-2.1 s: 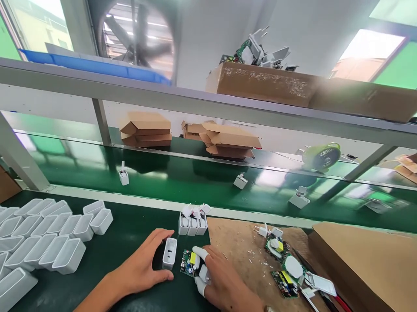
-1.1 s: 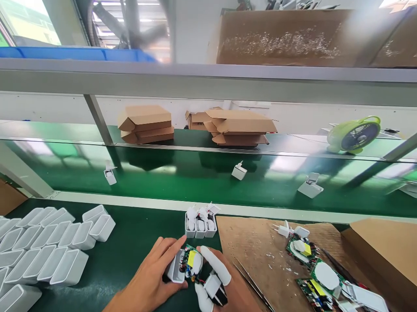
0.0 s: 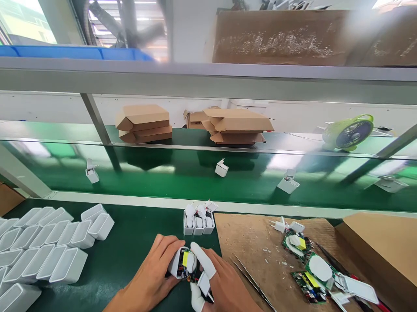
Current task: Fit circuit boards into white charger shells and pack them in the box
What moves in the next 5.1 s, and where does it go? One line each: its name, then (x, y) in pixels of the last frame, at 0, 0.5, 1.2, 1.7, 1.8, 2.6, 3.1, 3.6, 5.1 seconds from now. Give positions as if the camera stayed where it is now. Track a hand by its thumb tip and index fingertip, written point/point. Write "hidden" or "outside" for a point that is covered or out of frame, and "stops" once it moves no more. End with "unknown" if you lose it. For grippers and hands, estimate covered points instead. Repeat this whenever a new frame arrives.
white charger shell: (178, 263) (176, 263) (179, 265) (180, 262) (182, 260) (184, 264) (182, 265) (189, 264) (193, 273)
green circuit board with white plug cap: (188, 262) (186, 262) (186, 265) (181, 259) (181, 257) (186, 257) (184, 254) hidden hidden
left hand: (177, 267)/(187, 246) (181, 269)/(185, 247) (183, 272)/(190, 247) (186, 287)/(184, 254) (190, 278)/(187, 238) (190, 249)/(194, 252) (181, 237)/(188, 234) (190, 241)/(198, 238) (193, 290)/(181, 247)
right hand: (203, 284)/(191, 240) (203, 284)/(190, 241) (194, 286)/(182, 255) (206, 278)/(187, 264) (204, 277)/(185, 258) (212, 278)/(184, 257) (198, 277)/(179, 260) (203, 274)/(185, 259) (204, 260)/(193, 264)

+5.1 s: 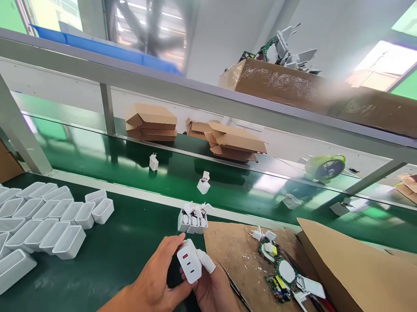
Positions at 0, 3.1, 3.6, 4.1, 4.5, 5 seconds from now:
white charger shell: (190, 261) (175, 223) stops
green circuit board with white plug cap: hidden (250, 253) (243, 258) (218, 283) (193, 294) (187, 289)
left hand: (188, 274)/(186, 235) (228, 295)/(225, 257) (242, 242)/(245, 242) (224, 296)/(232, 288) (162, 264)/(173, 236) (160, 258)/(175, 242)
right hand: (200, 251)/(188, 254) (245, 251)/(246, 232) (262, 246)/(262, 231) (240, 272)/(232, 252) (227, 290)/(213, 268) (200, 310)/(185, 276)

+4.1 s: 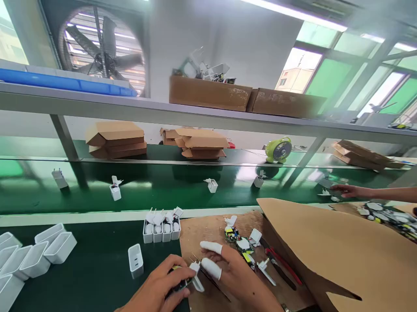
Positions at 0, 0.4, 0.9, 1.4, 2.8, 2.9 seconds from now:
green circuit board with white plug cap: (183, 277) (162, 297) (156, 295) (154, 264) (151, 262) (151, 262)
left hand: (189, 287)/(198, 277) (129, 279)/(139, 246) (128, 274)/(142, 252) (127, 277)/(138, 240) (133, 275)/(142, 236) (132, 276)/(141, 237)
right hand: (206, 259)/(199, 244) (202, 282)/(188, 265) (172, 311)/(155, 282) (174, 276)/(158, 250) (167, 290)/(151, 266) (166, 287)/(151, 268)

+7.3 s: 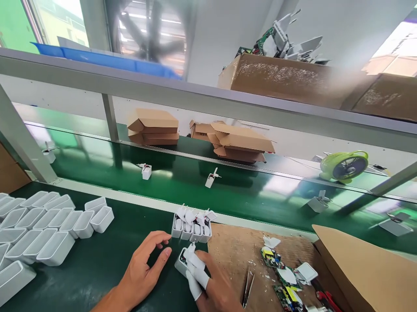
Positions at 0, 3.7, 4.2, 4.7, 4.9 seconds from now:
bunch of empty white charger shells: (46, 230) (27, 215) (41, 207) (41, 222) (27, 238)
left hand: (167, 247)/(171, 239) outside (7, 200)/(44, 196) (28, 207)/(63, 200) (19, 203)/(56, 195)
right hand: (199, 275)/(184, 260) (47, 196)/(54, 174) (54, 205)/(60, 195) (63, 207)/(71, 201) (76, 221)/(65, 207)

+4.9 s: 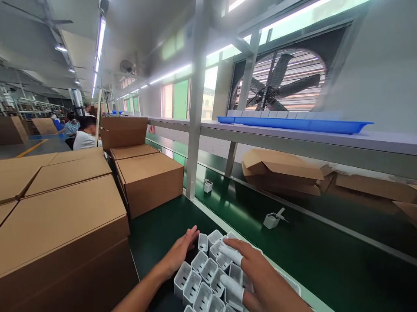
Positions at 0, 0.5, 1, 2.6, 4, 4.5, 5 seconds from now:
bunch of empty white charger shells: (212, 276) outside outside stops
left hand: (189, 227)/(197, 226) (212, 222)/(227, 239) outside/(307, 282) unknown
right hand: (233, 279)/(220, 253) outside outside unknown

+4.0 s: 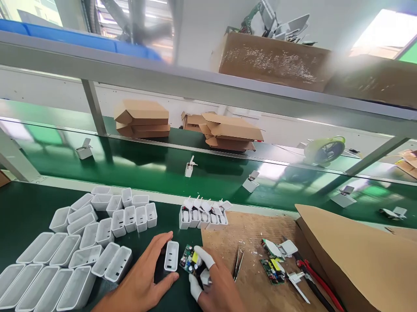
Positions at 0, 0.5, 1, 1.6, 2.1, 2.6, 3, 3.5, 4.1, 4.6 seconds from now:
white charger shell: (171, 256) (174, 263) (176, 266) (177, 268) (176, 264) (177, 264) (181, 266) (179, 257) stops
green circuit board with white plug cap: (192, 260) (188, 265) (194, 269) (187, 269) (185, 265) (184, 264) (184, 266) (178, 257) stops
left hand: (169, 271)/(172, 235) (171, 276)/(174, 236) (171, 278)/(178, 241) (171, 278)/(178, 244) (169, 275)/(176, 239) (172, 275)/(178, 239) (174, 282)/(182, 242) (173, 258)/(178, 240) (168, 261)/(179, 243) (175, 253)/(178, 252)
right hand: (198, 278)/(191, 247) (202, 283)/(188, 252) (207, 285)/(196, 259) (205, 297)/(189, 257) (203, 284)/(190, 245) (202, 283)/(181, 251) (196, 281)/(184, 258) (190, 269)/(177, 260) (194, 274)/(180, 256) (195, 277)/(182, 260)

